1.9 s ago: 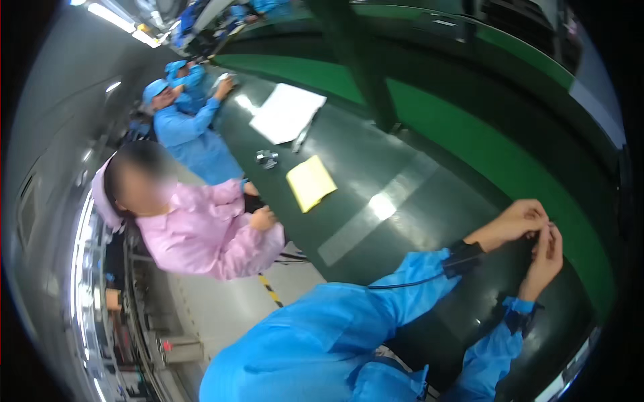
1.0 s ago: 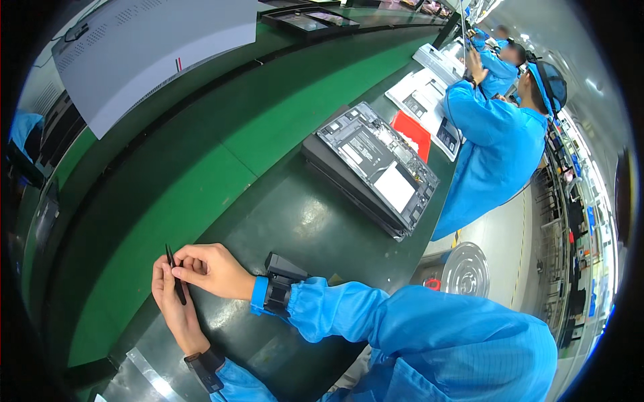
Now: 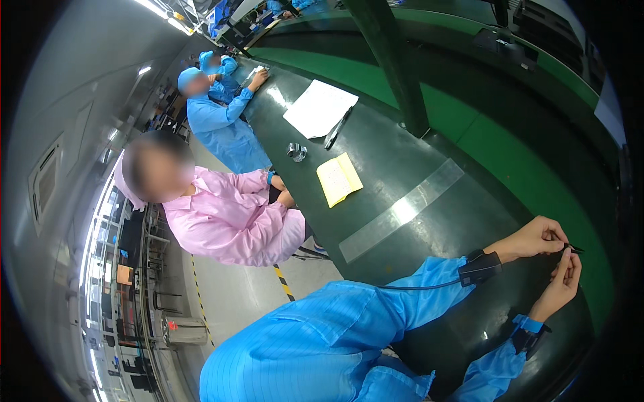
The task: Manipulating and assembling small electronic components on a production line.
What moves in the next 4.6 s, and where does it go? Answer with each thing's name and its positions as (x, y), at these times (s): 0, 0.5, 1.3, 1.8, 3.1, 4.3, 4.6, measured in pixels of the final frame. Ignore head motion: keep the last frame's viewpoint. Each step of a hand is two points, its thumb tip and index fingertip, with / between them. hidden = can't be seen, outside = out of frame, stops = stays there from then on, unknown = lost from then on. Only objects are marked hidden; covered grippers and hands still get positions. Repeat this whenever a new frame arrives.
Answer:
black tweezers: (567, 247) (566, 252) (560, 241) (559, 236) (547, 222) stops
left hand: (561, 247)/(562, 245) (562, 250)/(563, 249) (562, 248)/(568, 240) (557, 253)/(569, 235) (546, 224)/(551, 216) stops
right hand: (568, 252)/(568, 249) (571, 260)/(574, 250) (560, 254)/(571, 240) (555, 252)/(571, 236) (544, 242)/(564, 225) stops

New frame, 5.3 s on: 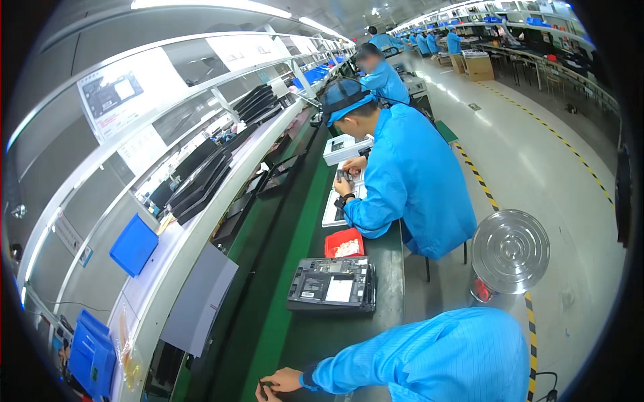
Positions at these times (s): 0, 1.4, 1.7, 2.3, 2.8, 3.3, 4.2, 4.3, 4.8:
black tweezers: (265, 389) (264, 387) (264, 388) (270, 381) (275, 375) (271, 375) (265, 394) stops
left hand: (268, 385)/(265, 382) (266, 384)/(266, 386) (266, 385)/(265, 384) (269, 382)/(266, 381) (276, 378)/(277, 379) (274, 377)/(275, 378) (266, 390)/(263, 388) (268, 390)/(265, 389) (270, 393)/(269, 392)
right hand: (272, 388)/(261, 381) (270, 388)/(261, 378) (270, 389)/(261, 377) (276, 381)/(274, 377) (285, 375)/(270, 366) (284, 375)/(266, 366) (275, 392)/(260, 382) stops

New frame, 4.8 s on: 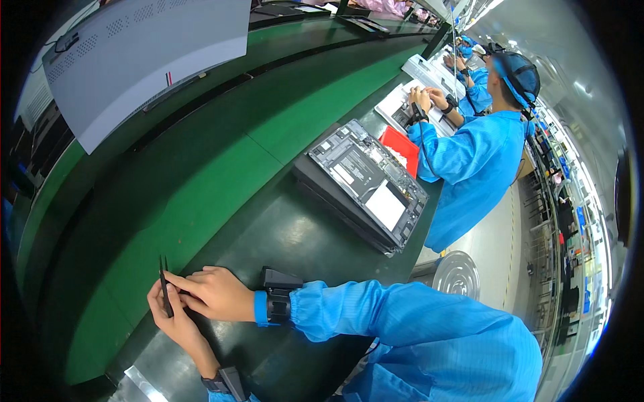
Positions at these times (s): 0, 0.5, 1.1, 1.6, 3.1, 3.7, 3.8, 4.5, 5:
black tweezers: (164, 287) (166, 285) (164, 290) (173, 256) (167, 259) stops
left hand: (167, 286)/(164, 279) (168, 283)/(165, 277) (167, 287)/(163, 280) (175, 263)/(166, 258) (170, 263)/(166, 258) (171, 261)/(167, 257) (170, 261)/(168, 256) (171, 264)/(167, 262) (166, 265)/(166, 256)
right hand: (185, 298)/(164, 268) (186, 295)/(167, 266) (185, 300)/(165, 272) (193, 264)/(174, 243) (190, 268)/(167, 239) (191, 270)/(165, 247) stops

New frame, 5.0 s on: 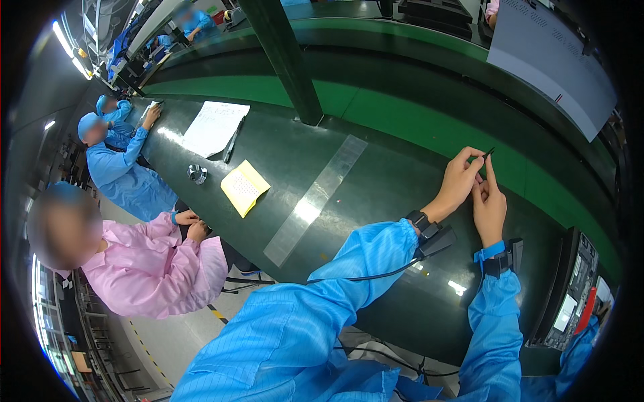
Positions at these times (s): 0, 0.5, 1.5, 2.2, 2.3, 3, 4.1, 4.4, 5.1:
black tweezers: (481, 159) (482, 161) (475, 165) (478, 166) (479, 164) (484, 166) (481, 162) (483, 162) (490, 169)
left hand: (480, 159)/(483, 157) (483, 167)/(486, 156) (482, 172)/(481, 149) (482, 172)/(479, 150) (483, 169)/(481, 148) (488, 167)/(484, 150) (485, 167)/(478, 136) (486, 167)/(477, 137) (481, 171)/(483, 151)
right hand: (476, 182)/(490, 155) (477, 184)/(490, 157) (476, 185)/(482, 161) (482, 183)/(486, 166) (482, 182)/(486, 166) (485, 183)/(491, 165) (491, 176)/(493, 160) (490, 178)/(494, 161) (492, 175)/(494, 169)

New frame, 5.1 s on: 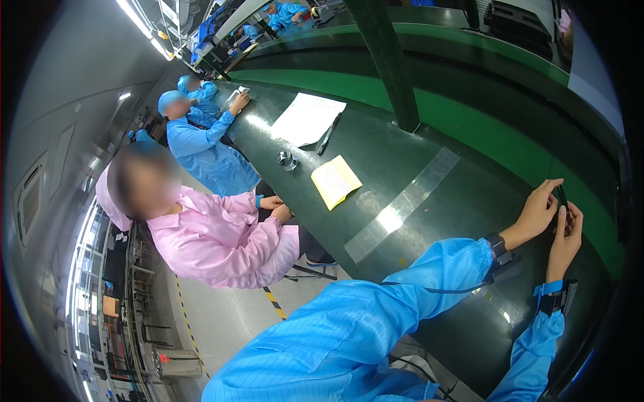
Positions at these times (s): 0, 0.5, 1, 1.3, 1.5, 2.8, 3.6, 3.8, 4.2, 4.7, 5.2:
black tweezers: (563, 202) (559, 199) (564, 198) (565, 196) (564, 194) (552, 185) (557, 188) (556, 190) (550, 189) (556, 186) (555, 188)
left hand: (556, 203)/(559, 182) (551, 204)/(553, 198) (555, 205)/(558, 199) (555, 202)/(558, 201) (552, 201)/(555, 197) (549, 175)/(555, 182) (547, 178)/(552, 186) (547, 192)/(550, 187) (545, 192)/(546, 187) (547, 188)/(551, 181) (547, 187)/(553, 178)
right hand: (564, 209)/(567, 203) (557, 203)/(561, 204) (559, 204)/(556, 213) (563, 205)/(562, 210) (562, 205)/(563, 209) (560, 204)/(558, 195) (556, 203)/(563, 193) (555, 203)/(565, 190) (557, 204)/(561, 186) (558, 205)/(566, 188) (554, 207)/(565, 191)

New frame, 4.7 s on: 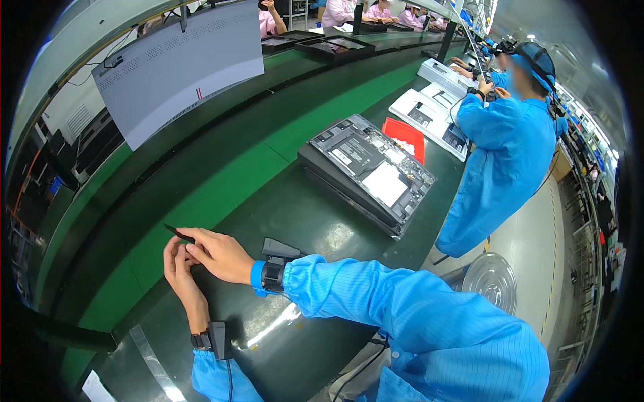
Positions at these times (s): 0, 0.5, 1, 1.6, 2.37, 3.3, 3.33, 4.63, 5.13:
black tweezers: (181, 235) (183, 237) (191, 240) (183, 234) (187, 227) (184, 242) (184, 242) (193, 249) (200, 248)
left hand: (180, 248)/(179, 236) (178, 248)/(176, 234) (177, 247)/(186, 241) (176, 247)/(182, 238) (188, 242)/(185, 237) (168, 250)/(164, 240) (170, 250)/(167, 241) (180, 245)/(180, 238) (180, 245)/(180, 238)
right hand: (191, 247)/(183, 227) (195, 249)/(185, 229) (192, 240)/(196, 236) (189, 253)/(192, 235) (197, 246)/(192, 233) (205, 242)/(198, 223) (204, 244)/(196, 227) (204, 250)/(200, 245) (210, 248)/(198, 241)

